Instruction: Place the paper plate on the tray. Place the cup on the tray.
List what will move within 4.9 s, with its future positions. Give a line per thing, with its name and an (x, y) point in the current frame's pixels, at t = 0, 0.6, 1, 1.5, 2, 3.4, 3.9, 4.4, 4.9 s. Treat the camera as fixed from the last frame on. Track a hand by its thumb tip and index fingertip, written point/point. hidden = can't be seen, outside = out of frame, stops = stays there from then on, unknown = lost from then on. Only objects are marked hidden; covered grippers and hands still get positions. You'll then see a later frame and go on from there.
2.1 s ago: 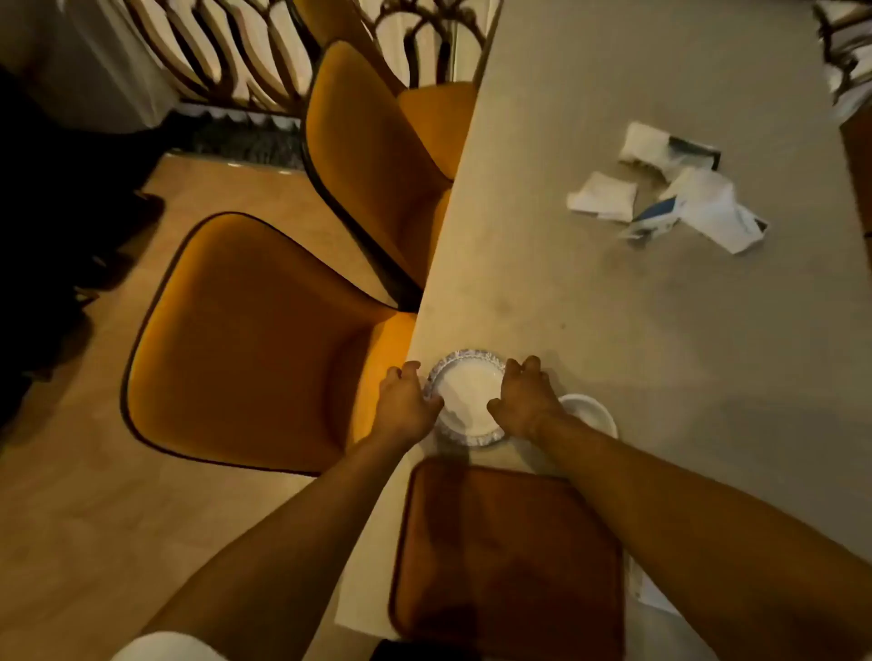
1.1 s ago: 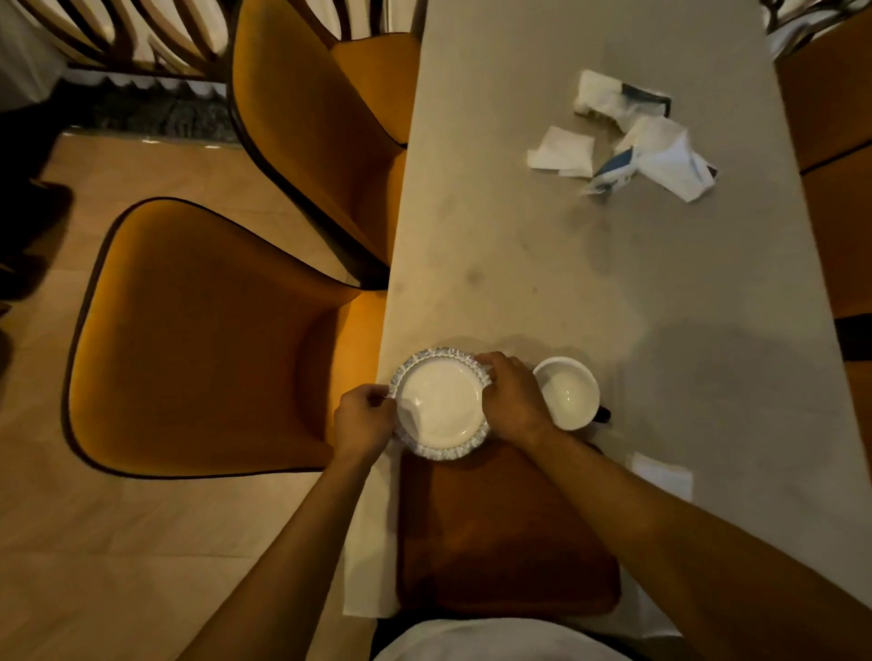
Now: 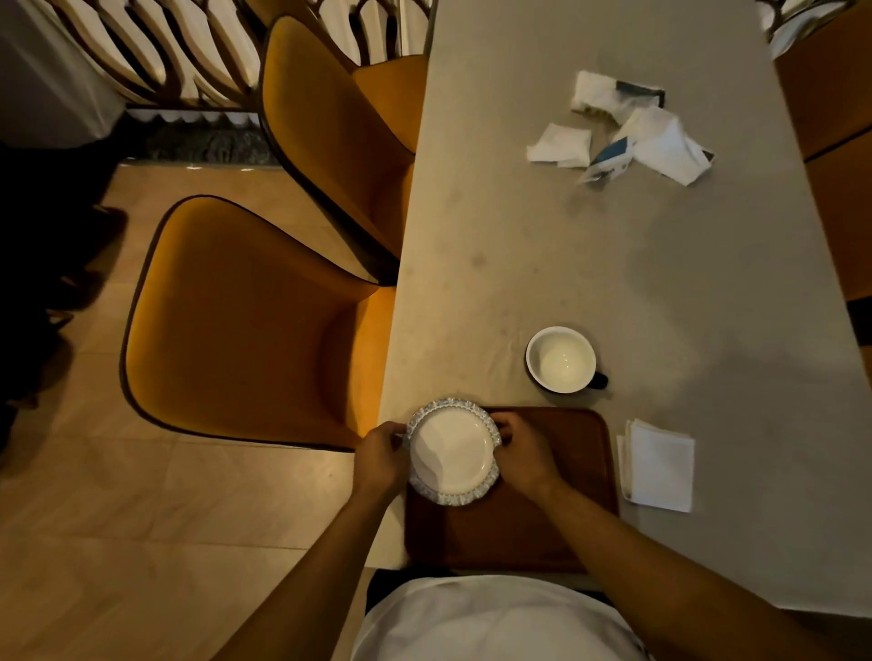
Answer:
black cup with white interior: (561, 360) (561, 360) (561, 360) (558, 361) (567, 370) (584, 431) stops
left hand: (404, 441)/(408, 428) (410, 417)/(401, 403) (506, 354)/(498, 355) (530, 319)/(549, 338) (538, 335)/(555, 351) (557, 429)/(566, 418) (533, 422)/(543, 419) (543, 468)/(555, 471) (653, 495)/(657, 499)
right hand: (493, 447)/(489, 425) (527, 419)/(523, 411) (592, 375)/(610, 360) (585, 353)/(580, 346) (589, 370)/(582, 356) (622, 437)/(618, 410) (635, 431)/(630, 421) (671, 450)/(667, 437) (682, 491)/(680, 484)

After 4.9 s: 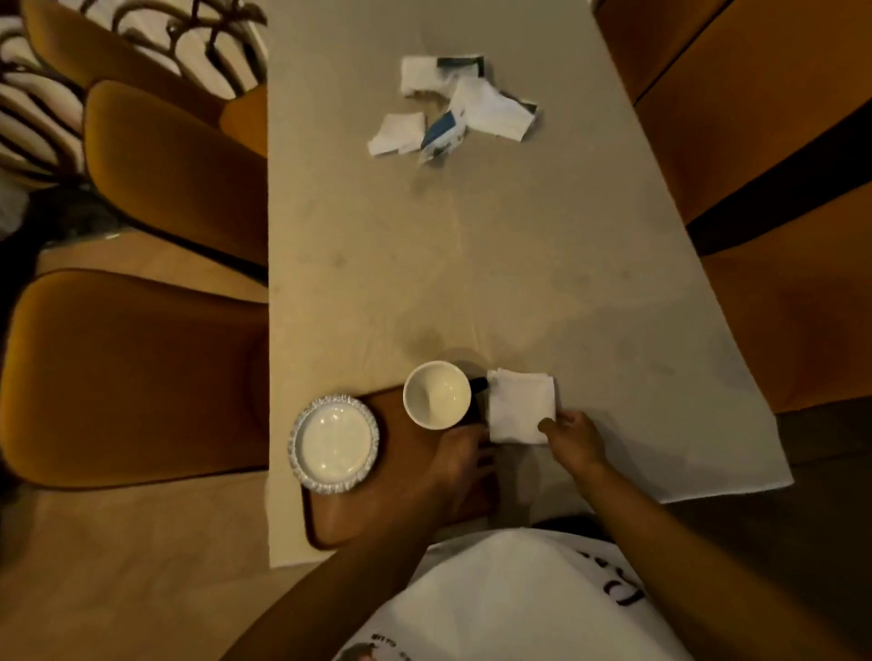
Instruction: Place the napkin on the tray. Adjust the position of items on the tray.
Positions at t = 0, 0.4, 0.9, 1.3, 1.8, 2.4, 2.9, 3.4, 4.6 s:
white paper plate with patterned rim: (334, 443) (334, 443) (334, 443) (334, 443) (334, 443) (334, 443) (334, 443) (330, 442) (337, 480)
folded white napkin: (520, 408) (521, 441) (459, 480) (441, 473) (445, 474) stops
left hand: (496, 436)/(507, 439) (486, 462)/(484, 458) (434, 497)/(435, 479) (416, 494)/(420, 470) (421, 500)/(414, 460) (426, 497)/(419, 459) (379, 537)/(385, 533) (293, 507)/(282, 481) (300, 506)/(296, 479)
right hand: (543, 425)/(548, 419) (538, 454)/(533, 442) (480, 497)/(477, 470) (489, 478)/(483, 465) (478, 496)/(472, 442) (475, 491)/(477, 442) (415, 485)/(412, 469) (367, 449)/(362, 415) (378, 489)/(371, 449)

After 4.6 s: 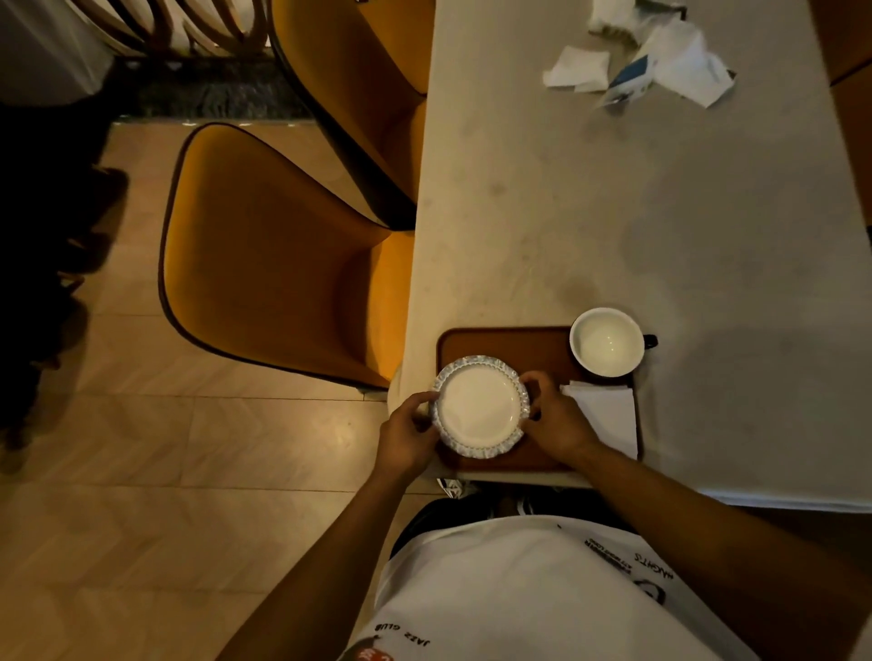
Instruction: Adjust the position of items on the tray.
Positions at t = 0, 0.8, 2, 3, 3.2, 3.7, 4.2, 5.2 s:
white paper plate with patterned rim: (480, 406) (482, 428) stops
black cup with white interior: (606, 342) (606, 342) (606, 343) (562, 348) (555, 347) stops
left hand: (442, 423)/(439, 396) (444, 447)/(440, 418) (574, 347)/(580, 324) (531, 352)/(533, 325) (526, 353)/(525, 326) (521, 349)/(518, 325) (593, 446)/(604, 416) (586, 457)/(590, 411)
right hand: (522, 423)/(519, 383) (515, 443)/(520, 406) (648, 342)/(630, 323) (598, 345)/(582, 326) (591, 345)/(576, 326) (588, 347)/(580, 328) (602, 428)/(626, 400) (584, 449)/(604, 393)

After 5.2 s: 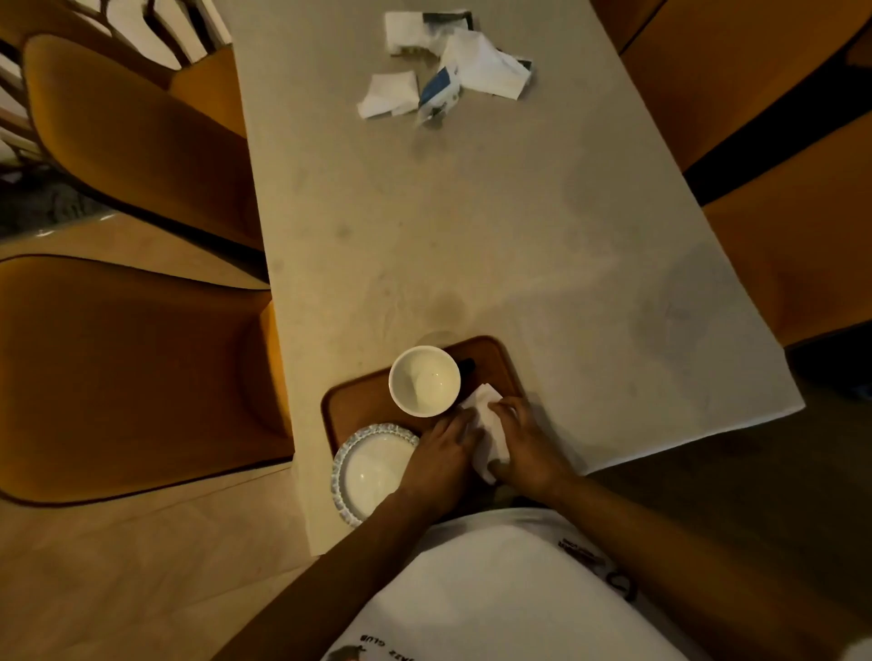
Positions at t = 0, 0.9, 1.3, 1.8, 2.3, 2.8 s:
left hand: (489, 474)/(483, 426) (495, 470)/(477, 424) (493, 466)/(476, 421) (490, 466)/(478, 424) (488, 483)/(472, 435) (451, 500)/(408, 454)

